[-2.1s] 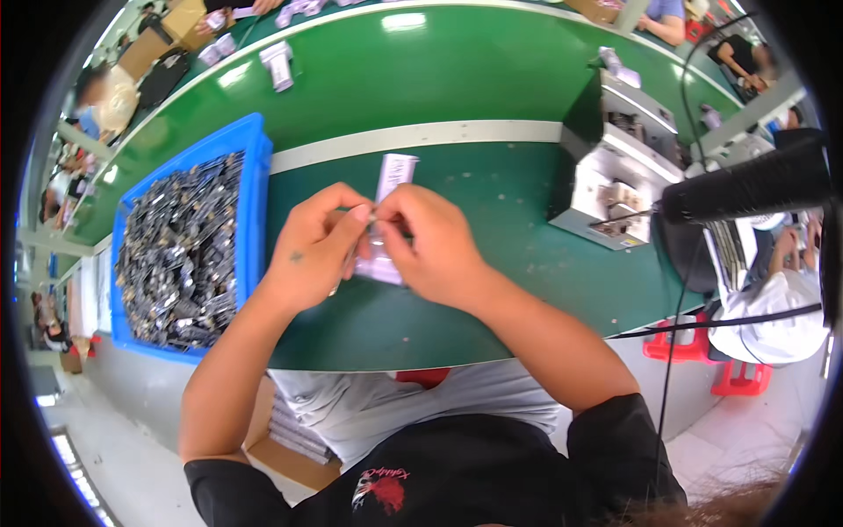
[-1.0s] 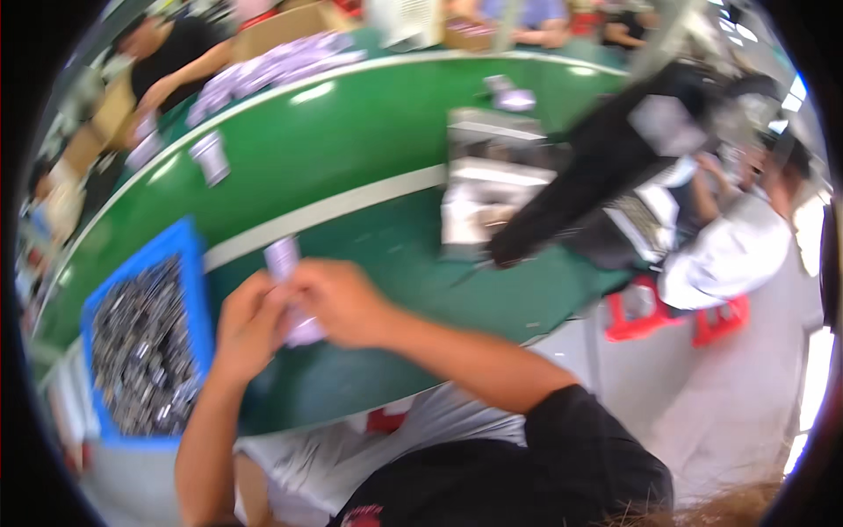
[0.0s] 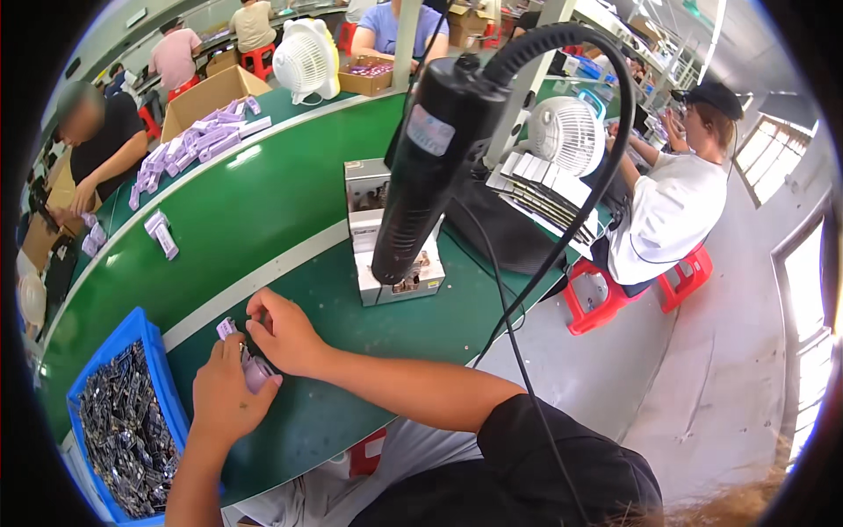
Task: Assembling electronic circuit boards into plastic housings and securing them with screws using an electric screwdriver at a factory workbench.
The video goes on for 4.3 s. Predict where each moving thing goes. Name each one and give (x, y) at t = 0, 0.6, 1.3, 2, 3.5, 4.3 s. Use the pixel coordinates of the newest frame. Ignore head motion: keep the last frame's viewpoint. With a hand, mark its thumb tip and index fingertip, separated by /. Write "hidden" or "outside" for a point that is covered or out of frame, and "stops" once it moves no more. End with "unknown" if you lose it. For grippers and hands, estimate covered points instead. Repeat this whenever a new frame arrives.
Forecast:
lilac plastic fan housing: (245, 356) (222, 250) (264, 202) stops
lilac plastic fan housing: (161, 233) (161, 233) (175, 220) (196, 282) (321, 356) (329, 355)
black electric screwdriver: (428, 165) (428, 165) (428, 165) (428, 165) (515, 136) (430, 216)
narrow black circuit board: (245, 353) (241, 274) (246, 203) stops
left hand: (273, 384)/(242, 341) (236, 273)/(217, 230) (193, 234)/(175, 244) (152, 240)/(145, 231) (328, 351)/(355, 320) (331, 350)/(358, 332)
right hand: (252, 327)/(254, 314) (253, 341)/(254, 328) (246, 363)/(251, 357) (239, 368)/(247, 362) (422, 156)/(442, 107) (335, 247)/(257, 183)

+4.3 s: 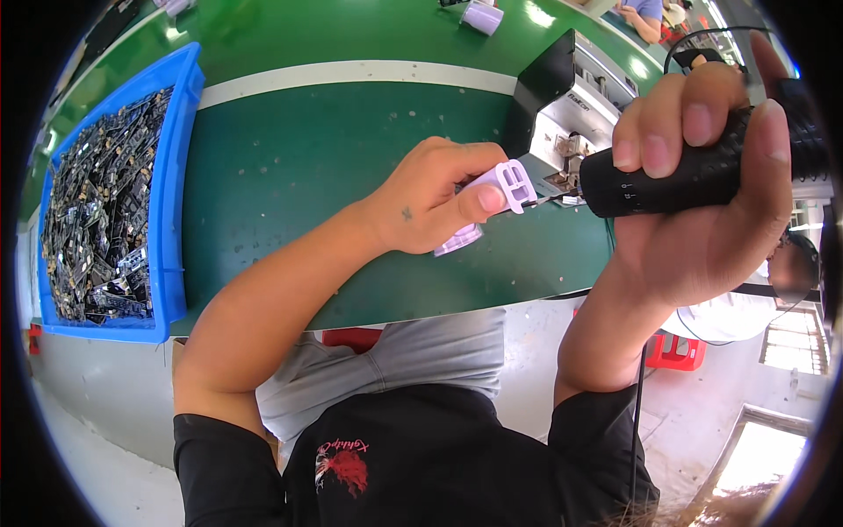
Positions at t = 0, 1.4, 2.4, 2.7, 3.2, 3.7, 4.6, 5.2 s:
lilac plastic fan housing: (483, 204) (464, 194) (312, 209) (303, 201) stops
black electric screwdriver: (705, 161) (754, 198) (712, 165) stops
narrow black circuit board: hidden hidden hidden hidden (123, 163) (285, 184) (289, 207) (288, 210)
left hand: (501, 200)/(498, 197) (460, 133)/(485, 176) (273, 172)/(285, 159) (110, 214)/(101, 192) (132, 177)/(122, 151) (286, 204)/(286, 163) (285, 225)/(287, 188) (267, 187)/(259, 124)

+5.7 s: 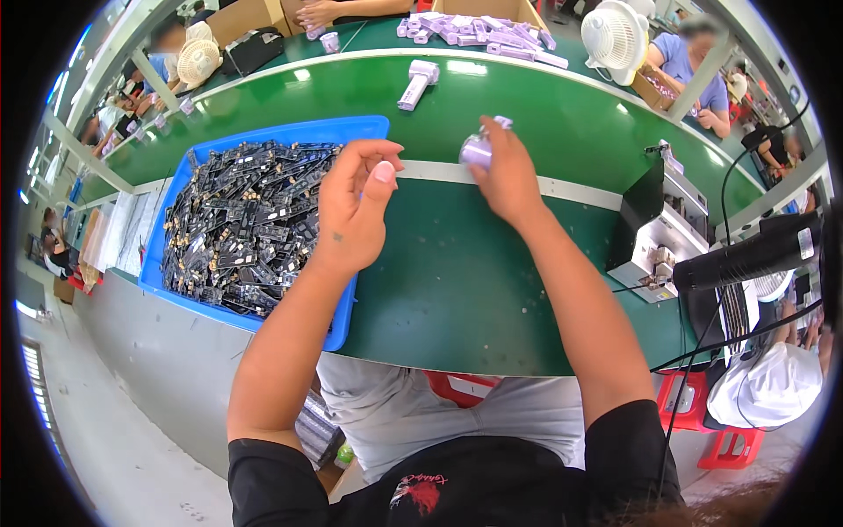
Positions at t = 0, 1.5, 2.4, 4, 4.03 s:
lilac plastic fan housing: (482, 145) (646, 166) stops
lilac plastic fan housing: (418, 82) (523, 304) (594, 313) (611, 314) (610, 314)
black electric screwdriver: (751, 256) (751, 256) (783, 248) (739, 286) (740, 286)
left hand: (390, 164)/(398, 152) (491, 331)/(514, 273) (587, 340)/(595, 300) (595, 343)/(605, 302) (595, 342)/(605, 301)
right hand: (476, 165)/(485, 121) (596, 285)/(603, 272) (761, 231)/(782, 210) (764, 288)/(738, 275) (762, 289)/(741, 267)

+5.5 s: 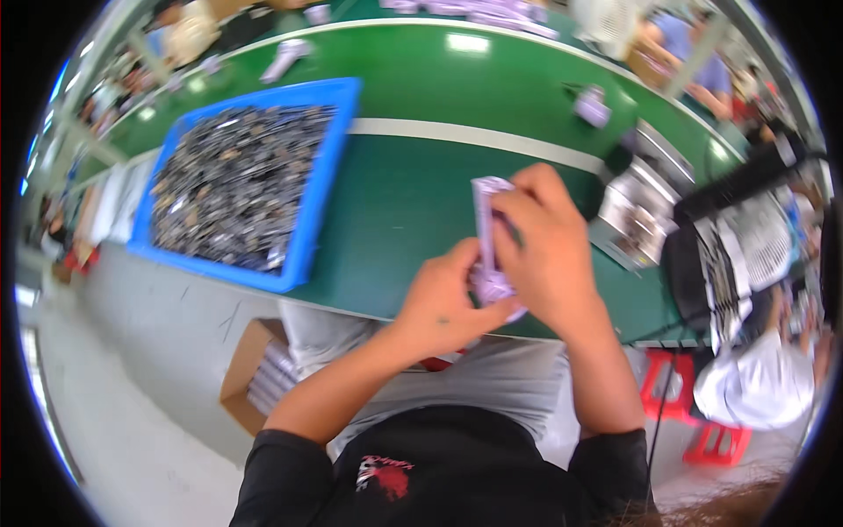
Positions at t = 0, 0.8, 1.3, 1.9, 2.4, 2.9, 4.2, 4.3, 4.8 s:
lilac plastic fan housing: (491, 250) (431, 224) (431, 224) (431, 224) (431, 224) (445, 172) (539, 83) stops
lilac plastic fan housing: (286, 58) (286, 58) (286, 58) (286, 58) (286, 58) (286, 58) (348, 49) (354, 44) (382, 48)
narrow black circuit board: hidden hidden (404, 236) (421, 234) (433, 207) hidden (525, 75) stops
left hand: (515, 302)/(496, 260) (286, 233)/(285, 211) (402, 216)/(403, 194) (416, 225)/(419, 215) (429, 213)/(430, 201) (435, 203)/(445, 141) (350, 70)/(333, 72) (354, 59)/(338, 59) (383, 14)/(369, 7)
right hand: (501, 226)/(502, 206) (437, 220)/(436, 218) (437, 220)/(440, 217) (434, 223)/(439, 221) (443, 212)/(447, 205) (469, 187)/(483, 171) (430, 219)/(443, 224) stops

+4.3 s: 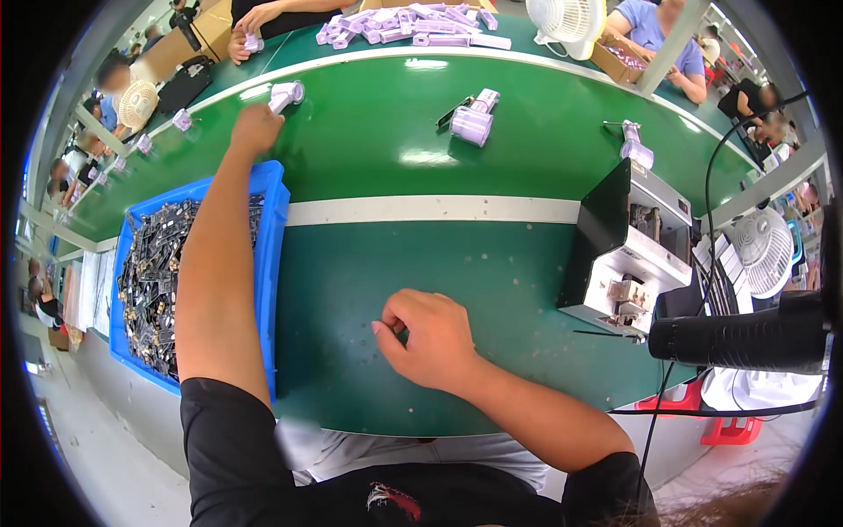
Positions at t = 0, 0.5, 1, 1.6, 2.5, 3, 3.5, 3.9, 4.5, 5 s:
lilac plastic fan housing: (285, 96) (311, 101) (422, 214) (537, 350) (549, 360) (558, 371) (557, 371) (564, 364) (548, 363) (458, 404)
black electric screwdriver: (740, 340) (740, 340) (740, 340) (777, 349) (780, 319) (714, 400) (676, 420) (668, 435) (741, 462) (756, 451)
left hand: (283, 119)/(267, 121) (295, 68)/(278, 63) (405, 149)/(361, 118) (554, 352)/(553, 299) (558, 365)/(558, 335) (565, 374)/(575, 348) (565, 379)/(575, 351) (568, 380)/(568, 349) (549, 356)/(553, 342) (400, 331)/(467, 329)
right hand: (382, 324)/(396, 328) (379, 323)/(394, 325) (667, 486)/(752, 460) (759, 356)/(779, 278) (780, 295)/(794, 233) (792, 393)/(778, 316) (772, 423)/(709, 398) (764, 420)/(755, 319) (762, 471)/(806, 290) (467, 405)/(464, 406)

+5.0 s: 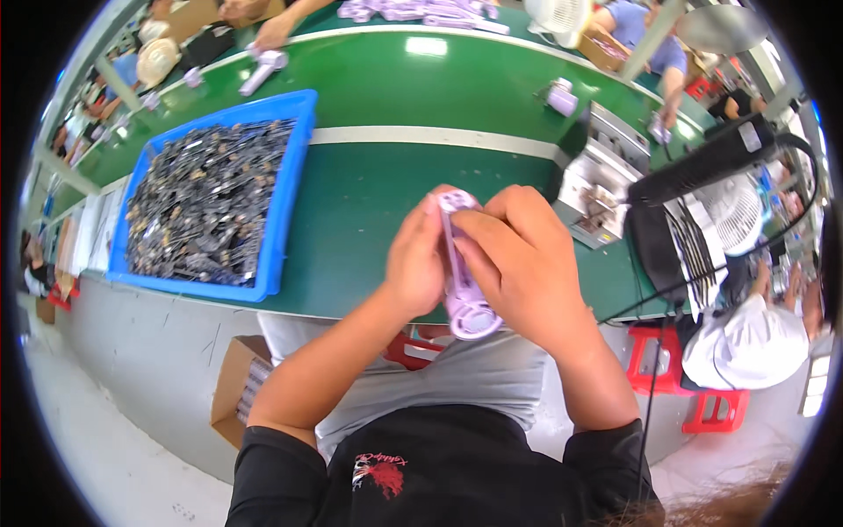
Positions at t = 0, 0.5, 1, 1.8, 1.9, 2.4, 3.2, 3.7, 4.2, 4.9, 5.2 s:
lilac plastic fan housing: (464, 266) (402, 233) (404, 218) (404, 218) (404, 218) (404, 218) (432, 179) (470, 73) (490, 70) stops
lilac plastic fan housing: (263, 70) (263, 70) (263, 70) (263, 70) (263, 70) (263, 70) (263, 70) (263, 70) (336, 54) (490, 149) (569, 202)
narrow black circuit board: hidden hidden hidden (376, 236) (376, 236) (381, 224) hidden hidden (474, 64) stops
left hand: (421, 191)/(473, 201) (372, 199)/(369, 181) (269, 232)/(258, 218) (387, 213)/(392, 198) (387, 214)/(393, 198) (390, 217)/(395, 205) (430, 211)/(442, 152) (451, 66)/(435, 32) (322, 77)/(310, 69) (450, 96)/(463, 81) (533, 201)/(547, 164)
right hand: (475, 243)/(475, 228) (415, 213)/(416, 208) (411, 205)/(408, 198) (405, 210)/(405, 208) (406, 209)/(407, 207) (406, 212)/(409, 208) (468, 265)/(473, 252) (455, 270)/(462, 262) (449, 279)/(463, 267) (644, 307)/(692, 281) (693, 169)/(699, 123)

